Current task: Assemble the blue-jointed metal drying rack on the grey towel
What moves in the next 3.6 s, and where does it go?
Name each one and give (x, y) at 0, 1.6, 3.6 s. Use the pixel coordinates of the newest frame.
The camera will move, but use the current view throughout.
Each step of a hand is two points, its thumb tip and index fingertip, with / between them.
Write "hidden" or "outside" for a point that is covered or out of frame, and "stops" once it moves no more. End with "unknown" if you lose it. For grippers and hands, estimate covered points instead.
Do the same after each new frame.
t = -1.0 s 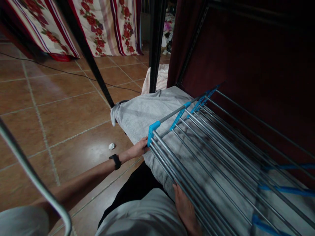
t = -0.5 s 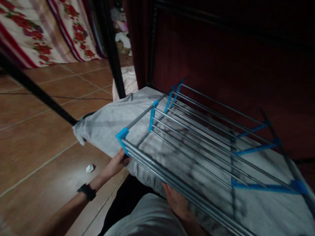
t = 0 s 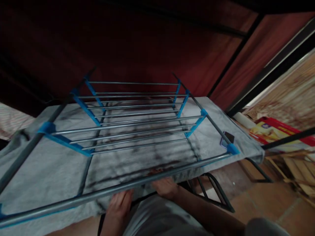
metal drying rack with blue joints: (138, 134) (134, 129) (139, 136)
left hand: (129, 201)/(135, 191) (148, 183)/(148, 181) (134, 191)/(136, 188)
right hand: (155, 185)/(149, 182) (200, 167)/(201, 165) (203, 165)/(204, 166)

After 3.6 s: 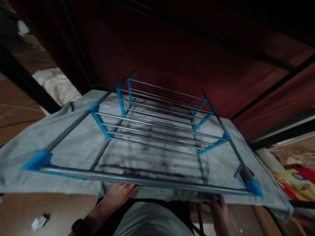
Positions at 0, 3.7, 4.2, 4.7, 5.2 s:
metal drying rack with blue joints: (157, 136) (163, 141) (157, 133) (157, 134) (169, 141)
left hand: (137, 187)/(140, 184) (94, 179)/(94, 176) unknown
right hand: (214, 195)/(215, 197) (169, 193)/(163, 191) (167, 191)/(167, 190) (168, 192)/(168, 192) (176, 196)/(169, 192)

